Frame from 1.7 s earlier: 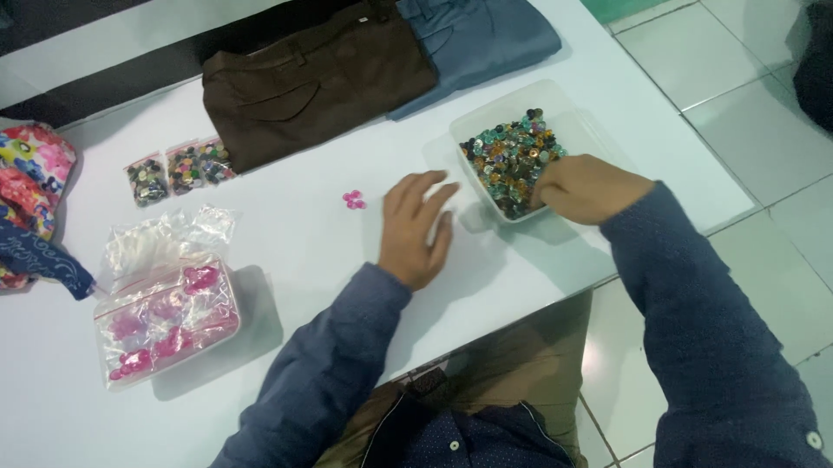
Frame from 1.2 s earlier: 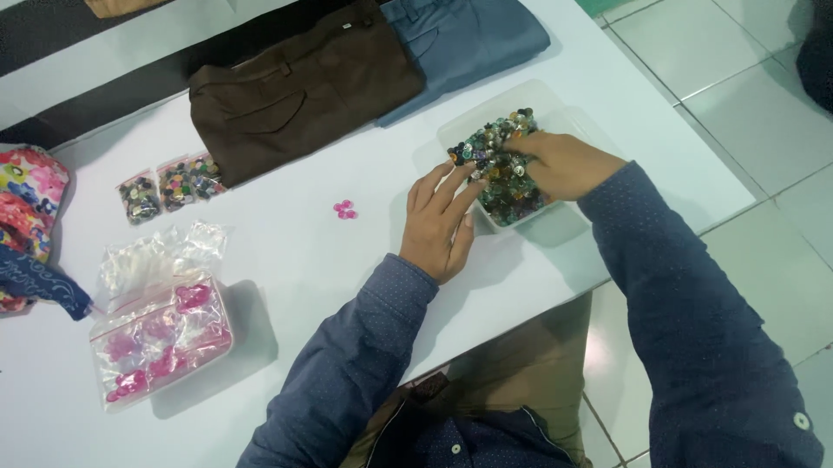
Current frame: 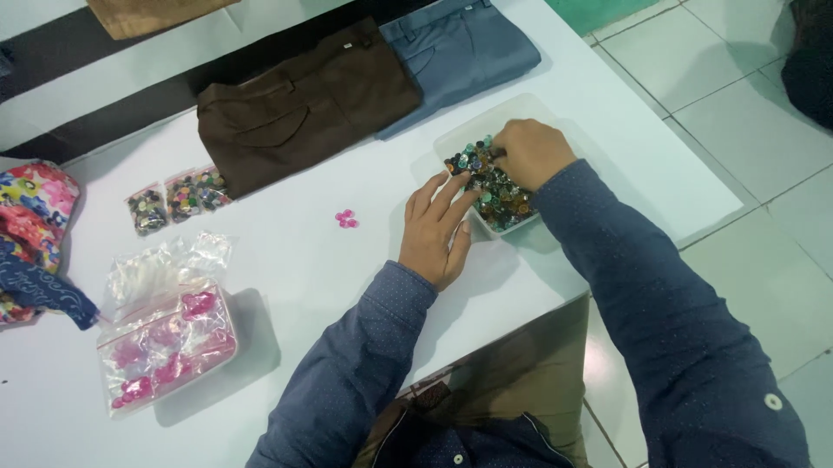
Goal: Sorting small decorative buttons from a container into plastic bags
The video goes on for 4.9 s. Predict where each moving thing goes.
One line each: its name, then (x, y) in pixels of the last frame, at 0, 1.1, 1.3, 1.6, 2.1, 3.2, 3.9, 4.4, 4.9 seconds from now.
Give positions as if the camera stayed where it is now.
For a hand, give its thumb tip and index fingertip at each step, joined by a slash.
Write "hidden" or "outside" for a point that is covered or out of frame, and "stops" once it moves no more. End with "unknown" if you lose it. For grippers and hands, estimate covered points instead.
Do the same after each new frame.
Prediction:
pink button: hidden hidden hidden (502, 151) hidden hidden (461, 160) stops
left hand: (463, 225)/(479, 193) (466, 210)/(488, 192) (475, 198)/(497, 182) (498, 166)/(502, 151) (459, 161)/(464, 158) (455, 162)/(463, 160) (460, 165)/(465, 153) (464, 167)/(467, 155) (462, 170)/(462, 160)
right hand: (498, 157)/(496, 148) (528, 148)/(515, 151) (523, 144)/(520, 153) (501, 149)/(501, 156) (493, 203)/(480, 211) (500, 160)/(494, 141) (501, 159)/(494, 154) (510, 162)/(501, 157) (484, 163)/(482, 152)

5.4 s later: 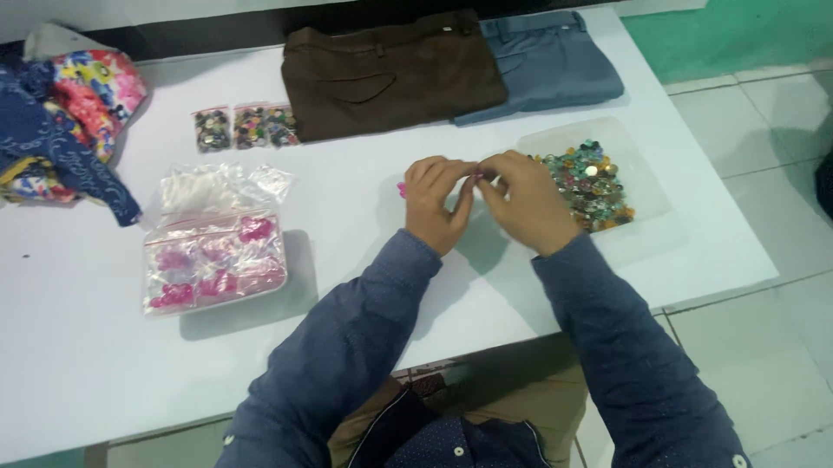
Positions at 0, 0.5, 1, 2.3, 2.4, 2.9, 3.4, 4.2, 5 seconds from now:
pink button: (474, 175) (406, 200) (406, 204) (416, 199) (415, 199) (409, 197) hidden hidden (410, 206)
pink button: (480, 177) (415, 198) (414, 202) hidden hidden hidden (417, 203) stops
left hand: (471, 181)/(480, 168) (398, 209)/(398, 199) (399, 208)/(402, 200) (411, 203)/(413, 190) (411, 199)/(414, 191) (413, 189)/(414, 189) (401, 191)/(405, 204) (454, 223)/(460, 221) (512, 222)/(520, 220)
right hand: (481, 182)/(474, 173) (419, 200)/(417, 195) (418, 201)/(413, 195) (434, 202)/(414, 175) (433, 204)/(413, 174) (433, 206)/(419, 167) (427, 220)/(418, 193) (582, 182)/(578, 180) (587, 182)/(583, 178)

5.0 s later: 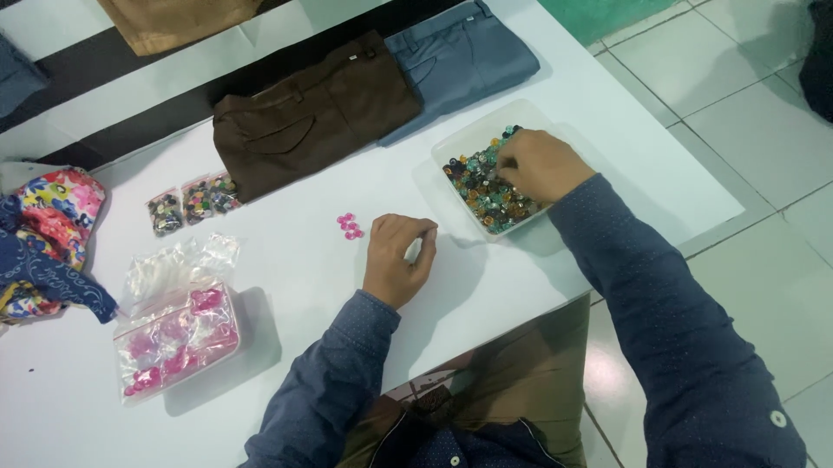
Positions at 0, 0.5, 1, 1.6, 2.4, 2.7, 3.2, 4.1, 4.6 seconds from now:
pink button: hidden (486, 159) (442, 163) (443, 167) (446, 167) (453, 170) (449, 168) (341, 248) (343, 245)
pink button: hidden hidden hidden hidden hidden hidden (482, 152) (350, 245) (346, 241)
left hand: (429, 233)/(436, 229) (485, 176)/(487, 155) (439, 170)/(446, 152) (439, 174)/(448, 156) (442, 178)/(448, 159) (452, 177)/(454, 163) (447, 176)/(452, 161) (345, 252)/(337, 246) (342, 259)/(342, 250)
right hand: (504, 171)/(501, 167) (487, 169)/(478, 141) (473, 171)/(464, 163) (464, 169)/(460, 171) (482, 165)/(473, 149) (494, 157)/(495, 148) (488, 154)/(481, 148) (358, 248)/(351, 243) (351, 248)/(346, 242)

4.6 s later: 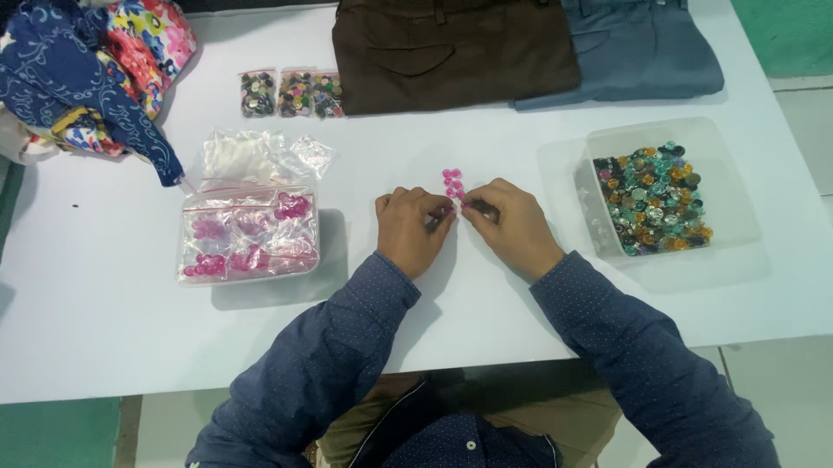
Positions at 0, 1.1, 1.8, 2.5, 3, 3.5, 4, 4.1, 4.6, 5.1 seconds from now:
pile of empty clear zip bags: (264, 159) (264, 159) (264, 159) (264, 159) (243, 167) (278, 172) (299, 163) stops
small clear zip bag: hidden hidden hidden hidden hidden hidden hidden hidden (382, 125) (451, 141)
left hand: (447, 219)/(448, 209) (439, 212)/(442, 180) (445, 207)/(444, 176) (426, 186)/(406, 162) (410, 195)/(396, 170) (415, 208)/(400, 182) (439, 211)/(428, 202) (439, 217)/(416, 194) (445, 195)/(433, 188) (425, 157)/(419, 139)
right hand: (468, 213)/(464, 203) (485, 199)/(463, 183) (482, 197)/(460, 172) (391, 174)/(381, 162) (215, 186)/(196, 163) (278, 189)/(254, 187) (334, 170)/(351, 133) (354, 175)/(362, 139) (415, 123)/(409, 116) (471, 133)/(468, 123)

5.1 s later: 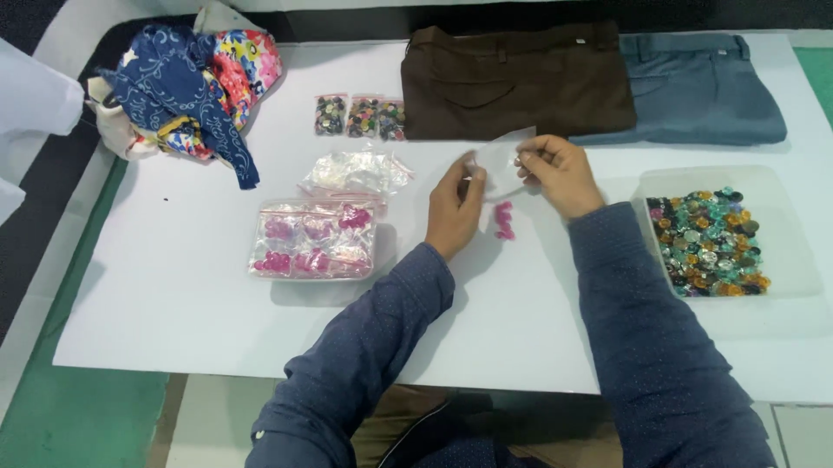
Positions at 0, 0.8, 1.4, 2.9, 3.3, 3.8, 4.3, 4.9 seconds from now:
small clear zip bag: (502, 161) (507, 149) (494, 163) (505, 168) (493, 162) (484, 156) (485, 157) (492, 164)
left hand: (478, 173)/(473, 158) (494, 164)/(494, 168) (496, 173)/(495, 173) (510, 186)/(510, 142) (512, 174)/(497, 143) (502, 165)/(481, 131) (505, 167)/(483, 131) (514, 174)/(496, 138)
right hand: (522, 156)/(519, 146) (491, 162)/(498, 159) (494, 161)/(496, 161) (520, 158)/(522, 154) (524, 149)/(519, 158) (509, 209)/(507, 195) (501, 203)/(499, 189) (525, 144)/(536, 137)

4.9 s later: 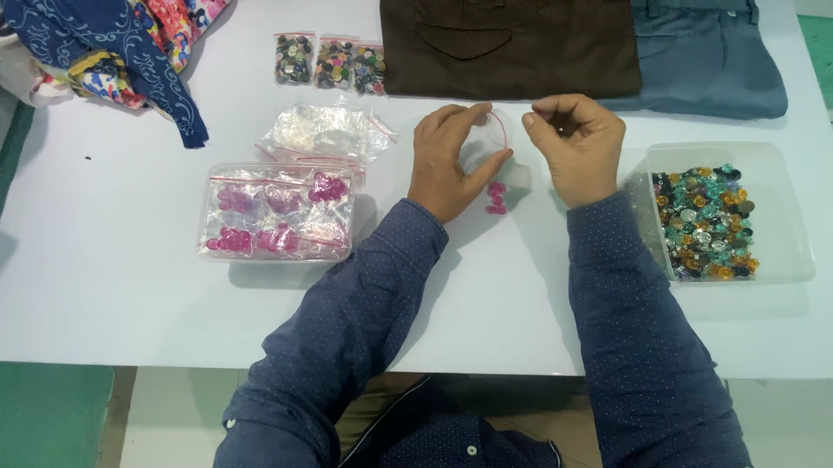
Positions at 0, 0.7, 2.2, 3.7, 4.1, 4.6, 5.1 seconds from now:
pink button: (532, 114) (630, 175) (555, 203) hidden hidden hidden hidden
pink button: hidden hidden hidden (496, 182) (541, 123) (465, 149) (462, 156)
right hand: (522, 116)/(535, 107) (536, 159)/(562, 139) (571, 217)/(551, 204) (499, 184)/(495, 170) (536, 130)/(539, 119) (525, 188)/(503, 164) (501, 204)/(487, 197)

